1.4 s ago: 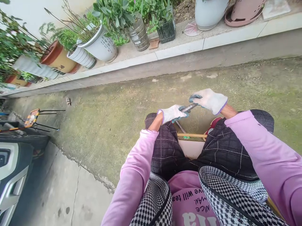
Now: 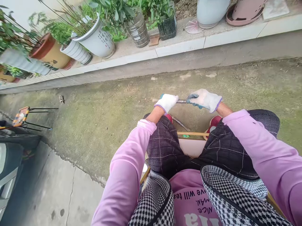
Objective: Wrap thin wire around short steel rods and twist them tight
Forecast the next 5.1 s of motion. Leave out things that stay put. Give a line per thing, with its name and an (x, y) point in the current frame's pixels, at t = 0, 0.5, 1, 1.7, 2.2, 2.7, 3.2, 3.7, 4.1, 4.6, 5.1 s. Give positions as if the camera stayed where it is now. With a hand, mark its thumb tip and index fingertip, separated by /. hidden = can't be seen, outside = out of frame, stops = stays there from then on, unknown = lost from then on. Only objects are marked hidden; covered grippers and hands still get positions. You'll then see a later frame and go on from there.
short steel rod with wire coil: (180, 101) (173, 89) (175, 85) (164, 85) (159, 88) (161, 87) (162, 87) stops
thin metal wire: (184, 101) (178, 90) (181, 88) (178, 95) (180, 91) (182, 90) (183, 88) (183, 87) stops
left hand: (173, 101)/(175, 101) (176, 93)/(176, 92) (182, 89)/(182, 89) (178, 84)/(176, 85) (171, 81)/(170, 84) (172, 79)/(173, 84) stops
right hand: (186, 103)/(188, 104) (180, 98)/(181, 98) (183, 93)/(185, 92) (179, 108)/(181, 105) (184, 103)/(188, 101) (187, 97)/(188, 99) (192, 94)/(191, 92) (191, 93)/(190, 94) (192, 94)/(190, 95) (193, 93)/(192, 91) (194, 90)/(193, 91)

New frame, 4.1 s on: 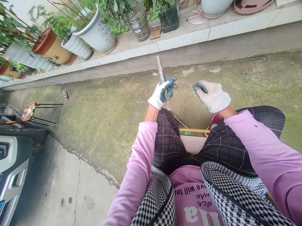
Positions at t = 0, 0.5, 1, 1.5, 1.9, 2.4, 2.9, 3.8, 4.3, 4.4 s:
short steel rod with wire coil: (163, 82) (163, 82) (164, 82) (169, 82) (184, 104) (177, 88) (186, 99) (183, 100) (181, 88) (178, 88)
thin metal wire: (184, 83) (185, 81) (186, 81) (181, 91) (192, 99) (182, 92) (192, 96) (192, 100) (185, 91) (182, 94)
left hand: (175, 73)/(175, 79) (175, 74)/(175, 80) (174, 76)/(177, 80) (171, 86)/(173, 84) (182, 103)/(185, 104) (176, 91)/(178, 89) (183, 101)/(185, 101) (180, 101)/(184, 102) (181, 91)/(184, 91) (178, 91)/(180, 91)
right hand: (194, 89)/(192, 90) (195, 89)/(194, 86) (196, 86)/(196, 86) (191, 98)/(190, 100) (197, 89)/(195, 92) (187, 101)/(184, 103) (196, 88)/(195, 91) (196, 93)/(195, 95) (187, 100)/(186, 102) (186, 105)/(184, 107)

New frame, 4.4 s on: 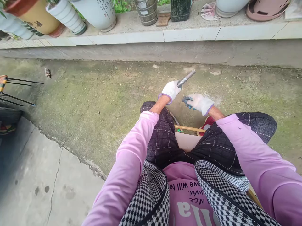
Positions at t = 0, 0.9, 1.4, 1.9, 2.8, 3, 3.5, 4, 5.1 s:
short steel rod with wire coil: (179, 85) (181, 83) (175, 89) (155, 85) (175, 73) (166, 67) (166, 91) (186, 101) (177, 95)
thin metal wire: (182, 91) (186, 88) (183, 92) (173, 92) (191, 80) (184, 79) (180, 97) (197, 93) (188, 99)
left hand: (178, 87)/(180, 88) (183, 86)/(186, 84) (175, 92)/(174, 92) (159, 87)/(158, 85) (177, 77)/(178, 74) (171, 69)/(173, 69) (166, 93)/(168, 94) (185, 98)/(188, 99) (175, 95)/(176, 97)
right hand: (185, 102)/(182, 104) (190, 99)/(189, 99) (186, 102)/(189, 103) (186, 106)/(190, 109) (202, 85)/(201, 86) (194, 92)/(193, 94) (187, 101)/(187, 102) (201, 83)/(201, 83) (194, 97)/(192, 99)

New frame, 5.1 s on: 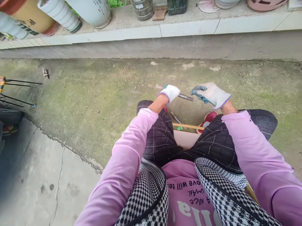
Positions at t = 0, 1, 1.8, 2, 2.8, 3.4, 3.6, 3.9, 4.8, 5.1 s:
short steel rod with wire coil: (175, 93) (178, 84) (179, 77) (179, 76) (187, 78) (180, 67) (179, 66) (178, 65) (187, 73) (188, 72)
thin metal wire: (186, 96) (184, 89) (183, 87) (182, 86) (189, 73) (192, 67) (190, 63) (189, 65) (194, 70) (194, 70)
left hand: (174, 92)/(175, 95) (176, 84)/(177, 85) (180, 81)/(181, 82) (178, 80)/(180, 81) (202, 87)/(198, 90) (188, 53)/(192, 56) (185, 53)/(189, 50) (192, 62)/(191, 59) (200, 72)/(197, 68) (204, 70)/(198, 69)
right hand: (192, 95)/(190, 96) (185, 99)/(186, 103) (185, 105)/(188, 106) (184, 105)/(186, 106) (199, 57)/(198, 59) (188, 65)/(194, 71) (187, 61)/(194, 66) (188, 67)/(195, 68) (196, 55)/(198, 58) (202, 44)/(210, 45)

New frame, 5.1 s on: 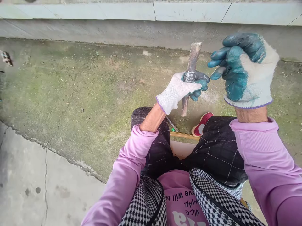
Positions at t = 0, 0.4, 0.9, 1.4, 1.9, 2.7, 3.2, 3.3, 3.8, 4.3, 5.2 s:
short steel rod with wire coil: (190, 78) (184, 72) (180, 71) (184, 75) (187, 76) (186, 75) (186, 75) (186, 75) (187, 73) (187, 72) (187, 76)
thin metal wire: (198, 75) (199, 71) (195, 69) (197, 77) (200, 80) (199, 80) (199, 80) (199, 81) (200, 76) (199, 75) (199, 82)
left hand: (211, 78)/(202, 75) (204, 77)/(195, 73) (202, 72)/(193, 68) (204, 80)/(196, 77) (203, 83)/(197, 81) (199, 85)/(194, 81) (199, 88)/(193, 81) (199, 88)/(193, 81) (202, 82)/(195, 78) (200, 82)/(194, 78) (200, 87)/(193, 75)
right hand: (218, 48)/(225, 47) (192, 90)/(194, 75) (191, 80)/(199, 81) (202, 84)/(204, 82) (202, 84)/(204, 85) (205, 85)/(203, 84) (201, 88)/(202, 85) (201, 88)/(202, 84) (194, 82)/(203, 80) (195, 83)/(200, 80) (194, 84)/(207, 90)

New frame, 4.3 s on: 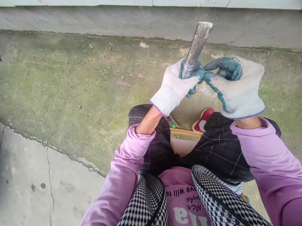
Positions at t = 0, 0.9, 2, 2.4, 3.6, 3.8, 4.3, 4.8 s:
short steel rod with wire coil: (189, 65) (190, 69) (192, 73) (186, 85) (189, 86) (187, 73) (201, 91) (190, 73)
thin metal wire: (203, 69) (203, 77) (204, 76) (203, 84) (203, 84) (199, 80) (193, 92) (202, 79)
left hand: (203, 76)/(197, 72) (203, 83)/(196, 69) (205, 82)/(197, 77) (215, 72)/(196, 85) (224, 80)/(197, 90) (206, 79)/(195, 79) (193, 93)/(197, 79) (206, 84)/(196, 81)
right hand: (198, 78)/(203, 74) (198, 79)/(212, 86) (203, 84)/(206, 77) (207, 87)/(206, 87) (207, 86)/(205, 84) (203, 91)/(202, 88) (200, 88)/(207, 84) (205, 88)/(200, 86)

